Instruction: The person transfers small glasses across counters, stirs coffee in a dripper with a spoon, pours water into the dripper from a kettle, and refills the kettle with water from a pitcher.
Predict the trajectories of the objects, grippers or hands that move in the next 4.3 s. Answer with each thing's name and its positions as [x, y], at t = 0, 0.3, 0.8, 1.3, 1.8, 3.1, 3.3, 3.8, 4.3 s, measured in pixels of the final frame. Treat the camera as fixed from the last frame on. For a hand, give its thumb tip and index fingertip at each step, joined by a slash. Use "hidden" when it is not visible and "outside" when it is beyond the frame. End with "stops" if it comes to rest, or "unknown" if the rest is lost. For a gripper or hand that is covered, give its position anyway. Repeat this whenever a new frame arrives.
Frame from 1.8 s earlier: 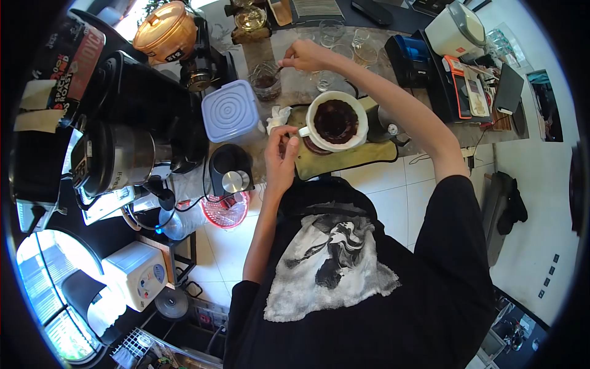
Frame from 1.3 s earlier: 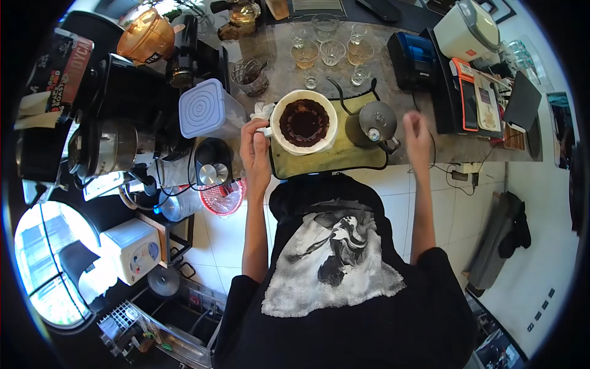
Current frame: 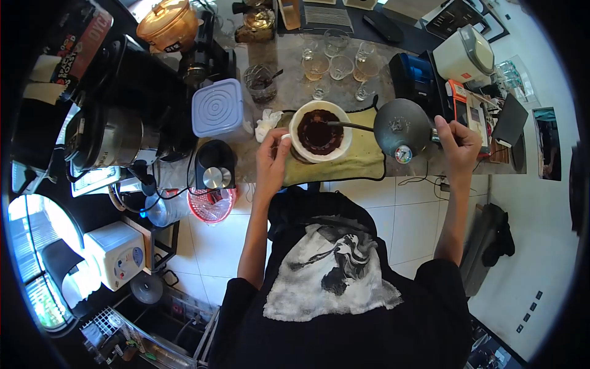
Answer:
dark gooseneck kettle: [404, 130] [387, 131] [397, 141] [391, 149] [387, 137] [398, 127] [394, 121] [390, 139] [389, 121]
kettle lid with thermometer: [402, 127] [387, 127] [399, 138] [391, 147] [384, 134] [399, 127] [392, 119] [392, 137] [388, 117]
right hand: [437, 119]/[450, 146] [427, 119]/[442, 148] [443, 135]/[454, 168] [438, 143]/[451, 177] [427, 128]/[444, 162] [444, 119]/[460, 153] [437, 110]/[457, 143] [440, 125]/[464, 160] [436, 105]/[459, 140]

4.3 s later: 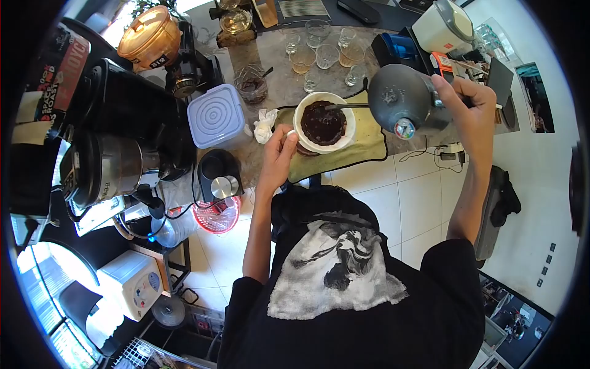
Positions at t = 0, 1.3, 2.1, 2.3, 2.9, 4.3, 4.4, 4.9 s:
dark gooseneck kettle: [406, 101] [411, 114] [401, 110] [414, 112] [397, 101] [408, 99] [401, 100] [410, 100]
kettle lid with thermometer: [399, 98] [403, 111] [391, 106] [403, 109] [384, 95] [396, 94] [388, 94] [400, 95]
right hand: [436, 80]/[461, 109] [438, 90]/[463, 116] [428, 82]/[446, 107] [440, 88]/[459, 113] [420, 73]/[437, 93] [433, 71]/[450, 94] [426, 74]/[442, 93] [436, 75]/[449, 96]

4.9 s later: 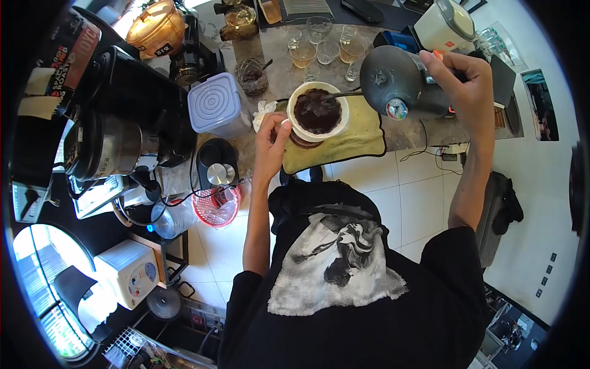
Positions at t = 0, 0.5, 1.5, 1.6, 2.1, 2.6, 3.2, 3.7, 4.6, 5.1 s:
dark gooseneck kettle: [400, 84] [405, 88] [392, 72] [392, 72] [399, 75] [407, 79] [413, 89] [399, 72] [401, 87] [426, 142]
kettle lid with thermometer: [390, 79] [397, 83] [376, 67] [377, 67] [388, 70] [401, 74] [410, 85] [385, 69] [394, 83] [429, 136]
left hand: [290, 123]/[290, 123] [288, 123]/[287, 122] [283, 124]/[283, 122] [283, 124]/[284, 120] [287, 122]/[286, 119] [285, 122]/[287, 119] [285, 119]/[281, 108] [290, 123]/[288, 115] [397, 157]/[383, 92] [426, 183]/[438, 135]
right hand: [424, 58]/[441, 81] [431, 61]/[452, 91] [405, 36]/[445, 57] [405, 36]/[442, 58] [420, 47]/[430, 62] [435, 51]/[456, 80] [444, 67]/[464, 97] [419, 45]/[448, 66] [429, 69]/[455, 101] [460, 153]/[449, 153]

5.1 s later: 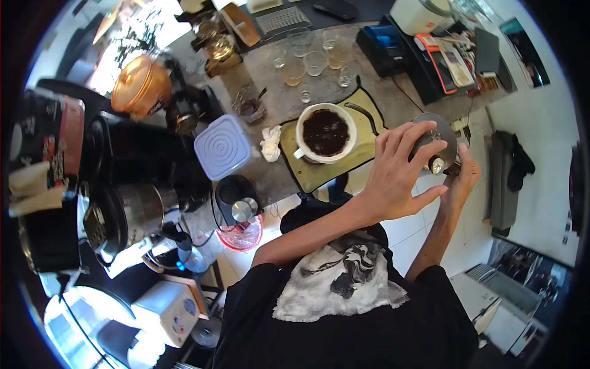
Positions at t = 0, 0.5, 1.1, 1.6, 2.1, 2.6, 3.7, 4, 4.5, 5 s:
dark gooseneck kettle: [431, 148] [474, 220] [447, 319] [441, 337] [427, 357] [417, 359] stops
kettle lid with thermometer: [433, 141] [479, 219] [451, 322] [446, 341] [430, 361] [420, 364] stops
left hand: [438, 189]/[442, 146] [472, 244]/[492, 224] [444, 326]/[455, 328] [440, 341]/[444, 344] [426, 359]/[428, 363] [416, 362]/[420, 365] [424, 354]/[421, 351] [424, 354]/[423, 351] [427, 357]/[426, 355] [417, 356]/[422, 356]
right hand: [464, 147]/[453, 149] [479, 231]/[465, 242] [436, 325]/[426, 322] [431, 342]/[427, 338] [419, 362]/[416, 357] [410, 364]/[408, 360] [422, 356]/[417, 363] stops

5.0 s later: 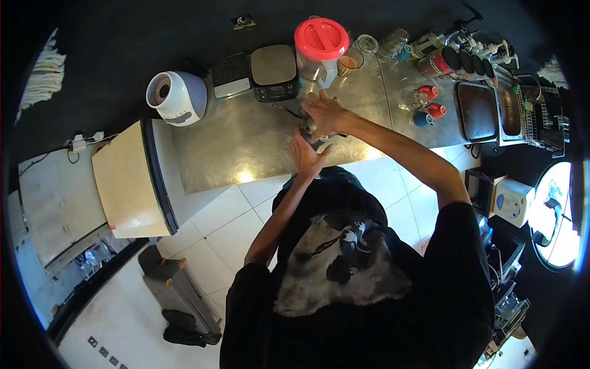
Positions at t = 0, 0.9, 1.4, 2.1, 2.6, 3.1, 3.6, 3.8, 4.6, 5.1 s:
dark gooseneck kettle: [315, 129] [334, 126] [329, 127] [330, 128] [329, 128] [303, 139] [272, 138] [268, 135] stops
kettle lid with thermometer: [316, 126] [332, 121] [328, 123] [332, 124] [342, 119] [363, 116] [375, 111] stops
clear pitcher with red lid: [320, 51] [320, 51] [320, 51] [320, 51] [320, 51] [320, 51] [320, 51] [320, 51] [332, 91] [338, 117]
left hand: [329, 144]/[303, 127] [338, 142]/[343, 153] [336, 142]/[339, 153] [336, 145]/[340, 151] [339, 144]/[341, 150] [309, 159]/[312, 165] [281, 155]/[289, 162] [277, 152]/[285, 159] [274, 152]/[282, 160] [276, 157]/[278, 156]
right hand: [316, 139]/[306, 106] [317, 126]/[321, 111] [346, 136]/[314, 111] [327, 144]/[331, 106] [336, 134]/[343, 99] [366, 105]/[364, 107] [376, 81]/[387, 82] [340, 67]/[338, 70] [368, 96]/[359, 105] [369, 112]/[371, 128]

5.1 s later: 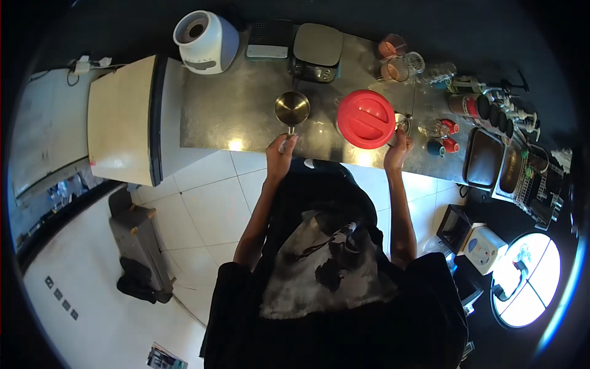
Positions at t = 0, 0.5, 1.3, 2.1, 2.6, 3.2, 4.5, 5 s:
clear pitcher with red lid: [366, 120] [348, 118] [337, 110] [334, 110] [337, 109] stops
right hand: [399, 127]/[395, 143] [383, 109]/[388, 132] [356, 92]/[360, 104] [340, 88]/[351, 100] [342, 83]/[356, 93] [339, 83]/[358, 96] stops

